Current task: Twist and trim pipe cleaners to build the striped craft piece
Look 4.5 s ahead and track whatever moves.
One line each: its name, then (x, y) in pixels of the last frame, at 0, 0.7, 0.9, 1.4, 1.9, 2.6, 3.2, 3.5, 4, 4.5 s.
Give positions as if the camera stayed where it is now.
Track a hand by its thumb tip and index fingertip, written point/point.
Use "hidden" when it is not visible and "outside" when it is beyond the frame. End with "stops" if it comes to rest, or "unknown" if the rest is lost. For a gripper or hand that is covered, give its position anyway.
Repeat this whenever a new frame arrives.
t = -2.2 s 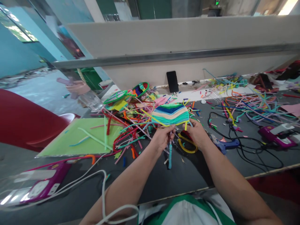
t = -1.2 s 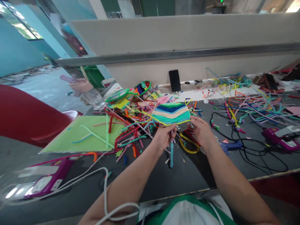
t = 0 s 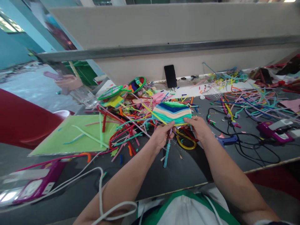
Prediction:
striped pipe cleaner craft piece: (172, 113) (167, 111) (168, 111) (171, 110) (188, 101) (176, 106) (177, 106) (177, 106) (175, 105) (186, 101)
left hand: (175, 122)/(175, 126) (170, 119)/(169, 123) (170, 120)/(170, 124) (166, 118)/(168, 119) (176, 130)/(181, 123) (179, 127)/(181, 125) (177, 126)/(178, 121) (178, 126)/(178, 122) (178, 125)/(179, 125) (173, 125)/(176, 121)
right hand: (183, 119)/(184, 121) (185, 119)/(184, 122) (184, 119)/(185, 124) (185, 122)/(184, 123) (191, 114)/(191, 118) (183, 119)/(183, 123) (183, 119)/(185, 125) (183, 118)/(185, 124) (182, 120)/(183, 123) (185, 119)/(187, 120)

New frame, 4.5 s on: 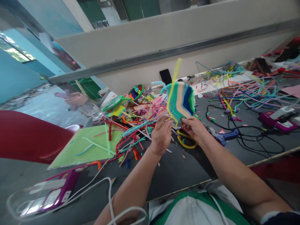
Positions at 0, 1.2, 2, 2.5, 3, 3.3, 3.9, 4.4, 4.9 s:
striped pipe cleaner craft piece: (180, 102) (177, 106) (173, 109) (173, 104) (176, 104) (170, 108) (167, 109) (171, 108) (167, 109)
left hand: (171, 127)/(173, 122) (179, 127)/(178, 124) (173, 127)/(175, 127) (171, 125)/(171, 125) (172, 125)/(173, 122) (171, 126)/(173, 126) (173, 127)/(175, 128) (166, 121)/(167, 123) (161, 122)/(162, 120)
right hand: (181, 119)/(184, 120) (180, 118)/(183, 121) (178, 122)/(176, 116) (176, 122)/(178, 115) (180, 120)/(182, 111) (177, 124)/(178, 114) (176, 126)/(176, 115) (179, 123)/(179, 111) (180, 123)/(179, 113)

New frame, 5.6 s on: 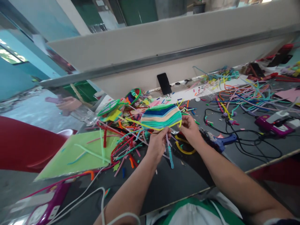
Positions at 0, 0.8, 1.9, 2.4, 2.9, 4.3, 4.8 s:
left hand: (169, 127)/(169, 129) (171, 129)/(170, 130) (167, 128)/(167, 129) (162, 128)/(166, 128) (166, 130)/(167, 134) stops
right hand: (177, 125)/(180, 119) (183, 121)/(183, 124) (183, 119)/(180, 119) (177, 127)/(177, 126) (179, 126)/(179, 122) (182, 122)/(180, 117) (185, 123)/(181, 113)

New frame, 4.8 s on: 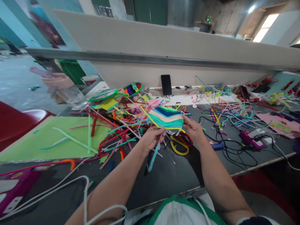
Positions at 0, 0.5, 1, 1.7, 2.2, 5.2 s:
striped pipe cleaner craft piece: (166, 118) (166, 118) (166, 118) (165, 118) (170, 120) (178, 134)
right hand: (183, 125)/(181, 115) (183, 126)/(179, 119) (185, 125)/(177, 122) (183, 126)/(179, 118) (183, 124)/(179, 118) (184, 121)/(178, 125)

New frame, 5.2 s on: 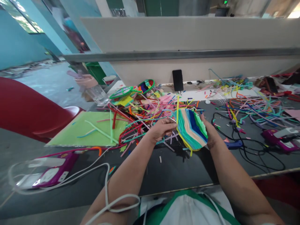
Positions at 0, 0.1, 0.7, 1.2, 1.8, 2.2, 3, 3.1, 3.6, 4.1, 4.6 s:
striped pipe cleaner craft piece: (190, 129) (191, 132) (194, 124) (193, 121) (184, 126) (185, 130) (188, 136) (187, 134) (186, 133) (185, 135) (185, 136)
left hand: (178, 125)/(175, 127) (179, 127)/(177, 129) (171, 119)/(164, 110) (171, 117)/(176, 115) (175, 120)/(174, 120) (178, 122)/(178, 121) (183, 128)/(182, 127) stops
right hand: (197, 116)/(190, 121) (197, 119)/(191, 123) (200, 118)/(199, 113) (201, 117)/(201, 110) (192, 123)/(192, 114) (201, 117)/(200, 115) (204, 116)/(202, 117) (203, 116)/(202, 116) (199, 117)/(198, 116) (198, 117)/(197, 120) (199, 117)/(200, 123)

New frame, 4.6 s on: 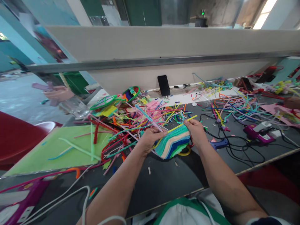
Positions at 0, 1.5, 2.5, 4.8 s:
striped pipe cleaner craft piece: (172, 142) (180, 148) (180, 149) (178, 141)
left hand: (168, 134)/(168, 133) (181, 128)/(177, 131) (182, 130)/(179, 132) (98, 105)/(89, 93)

